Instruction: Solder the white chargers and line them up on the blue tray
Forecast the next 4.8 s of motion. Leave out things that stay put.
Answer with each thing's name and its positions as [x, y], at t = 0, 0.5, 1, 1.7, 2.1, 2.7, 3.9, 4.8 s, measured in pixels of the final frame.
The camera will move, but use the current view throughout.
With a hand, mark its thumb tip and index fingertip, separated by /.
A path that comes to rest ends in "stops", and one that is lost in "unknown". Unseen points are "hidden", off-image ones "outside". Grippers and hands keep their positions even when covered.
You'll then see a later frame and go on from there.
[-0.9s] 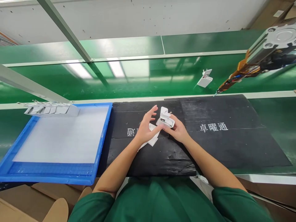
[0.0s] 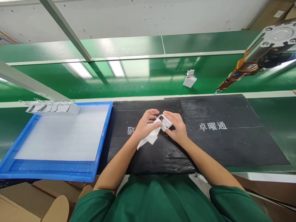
white charger with open plug cap: [164, 122] [166, 120] [159, 121] [152, 112] [149, 111] [152, 115] [159, 117] [159, 121]
white charger with open plug cap: [190, 80] [190, 80] [190, 80] [162, 82] [161, 100] [163, 104] stops
orange pneumatic pen tool with blue tip: [243, 68] [243, 68] [243, 68] [243, 68] [243, 68] [245, 66] [193, 107] [192, 118]
left hand: [162, 123]/[158, 113] [164, 124]/[162, 116] [168, 128]/[158, 107] [157, 116]/[153, 108] [154, 114]/[149, 105] [159, 119]/[155, 108] [163, 123]/[161, 113] [167, 126]/[163, 116]
right hand: [162, 125]/[162, 114] [164, 123]/[166, 111] [164, 127]/[163, 112] [162, 84]/[165, 77] [161, 103]/[163, 98] [219, 86]/[229, 80] [168, 122]/[171, 102] [166, 134]/[166, 105]

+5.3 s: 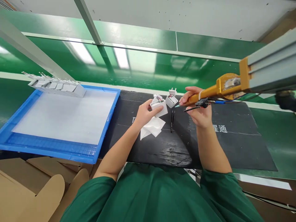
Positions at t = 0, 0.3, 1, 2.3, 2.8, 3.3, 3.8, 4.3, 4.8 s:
white charger with open plug cap: [159, 107] [158, 108] [155, 109] [162, 118] [167, 117] [165, 122] [171, 119] [170, 120] [138, 97]
orange pneumatic pen tool with blue tip: [224, 86] [229, 81] [231, 80] [273, 71] stops
left hand: [163, 107]/[160, 106] [162, 107]/[159, 106] [159, 110]/[154, 107] [165, 119]/[160, 115] [172, 121]/[169, 112] [169, 115]/[168, 108] [170, 117]/[173, 110] [173, 123]/[174, 110] [140, 100]/[137, 93]
right hand: [186, 111]/[187, 90] [194, 104]/[195, 87] [199, 101]/[200, 84] [215, 111]/[245, 101] [167, 128]/[168, 115] [167, 131]/[166, 122] [170, 126]/[171, 119] [170, 127]/[169, 119] [190, 96]/[197, 86]

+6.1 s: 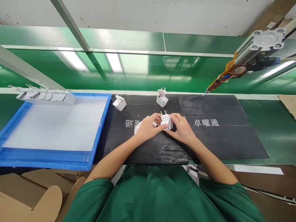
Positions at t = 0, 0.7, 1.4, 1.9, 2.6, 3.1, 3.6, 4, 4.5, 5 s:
white charger with open plug cap: [166, 121] [164, 119] [138, 120] [136, 114] [125, 118] [128, 119] [118, 124] [118, 117] [125, 115] [139, 111]
orange pneumatic pen tool with blue tip: [231, 69] [231, 69] [233, 68] [201, 77] [190, 96] [189, 102] [184, 113] [196, 103] [219, 80] [229, 69]
left hand: [168, 126]/[164, 118] [167, 130]/[168, 115] [158, 120]/[159, 116] [158, 118]/[157, 109] [158, 116]/[157, 111] [157, 117]/[157, 110] [161, 120]/[159, 108] [155, 114]/[153, 108] [153, 115]/[154, 114] [155, 117]/[155, 115]
right hand: [164, 128]/[166, 118] [162, 129]/[165, 111] [216, 89]/[224, 76] [178, 103]/[182, 83] [162, 113]/[166, 91] [160, 122]/[164, 94] [156, 129]/[157, 101] [171, 122]/[170, 96] [197, 104]/[207, 87] [170, 120]/[160, 119]

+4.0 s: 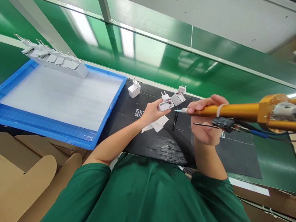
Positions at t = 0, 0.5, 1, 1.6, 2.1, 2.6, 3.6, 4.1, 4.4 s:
white charger with open plug cap: [166, 105] [168, 112] [167, 113] [169, 118] [173, 127] [172, 127] [151, 98] stops
orange pneumatic pen tool with blue tip: [267, 113] [265, 94] [281, 85] stops
black tweezers: [175, 121] [175, 121] [175, 121] [218, 125] [200, 131] [198, 132] [196, 119] [193, 119] [193, 119]
left hand: [170, 111]/[168, 103] [174, 111]/[171, 111] [176, 114]/[172, 112] [177, 120]/[174, 117] [181, 131]/[175, 128] [181, 131]/[174, 128] [154, 93]/[152, 90] [155, 98]/[154, 93] [155, 98]/[152, 93]
right hand: [204, 125]/[212, 96] [223, 112]/[244, 97] [181, 121]/[172, 116] [201, 122]/[208, 119] [187, 127]/[189, 123] [187, 128]/[187, 123] [188, 119]/[189, 114] [186, 118]/[187, 114] [187, 118]/[187, 114]

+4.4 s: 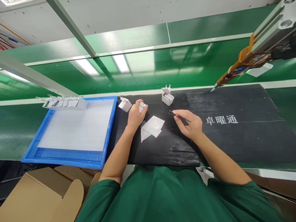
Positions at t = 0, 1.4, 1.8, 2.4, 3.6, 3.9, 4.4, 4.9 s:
white charger with open plug cap: [142, 107] [123, 106] stops
white charger with open plug cap: [259, 70] [259, 70] [232, 55] [182, 100] [166, 121] [159, 118] [153, 119] [152, 114]
orange pneumatic pen tool with blue tip: [245, 59] [245, 59] [245, 59] [245, 59] [245, 59] [245, 59] [262, 51] [210, 74]
black tweezers: [180, 117] [169, 116] stops
left hand: [146, 106]/[143, 102] [149, 110]/[151, 101] [149, 110]/[152, 101] [153, 113]/[156, 104] [162, 117]/[166, 120] [168, 121]/[166, 109] [162, 118]/[162, 113] [163, 116]/[159, 110]

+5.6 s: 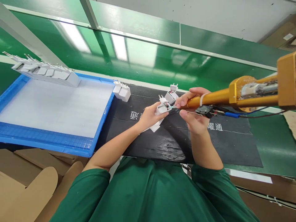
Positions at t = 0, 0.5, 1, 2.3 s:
orange pneumatic pen tool with blue tip: [238, 94] hidden hidden [245, 78]
left hand: [169, 113]/[166, 106] [170, 117]/[167, 109] [172, 119]/[168, 110] [164, 111]/[160, 108]

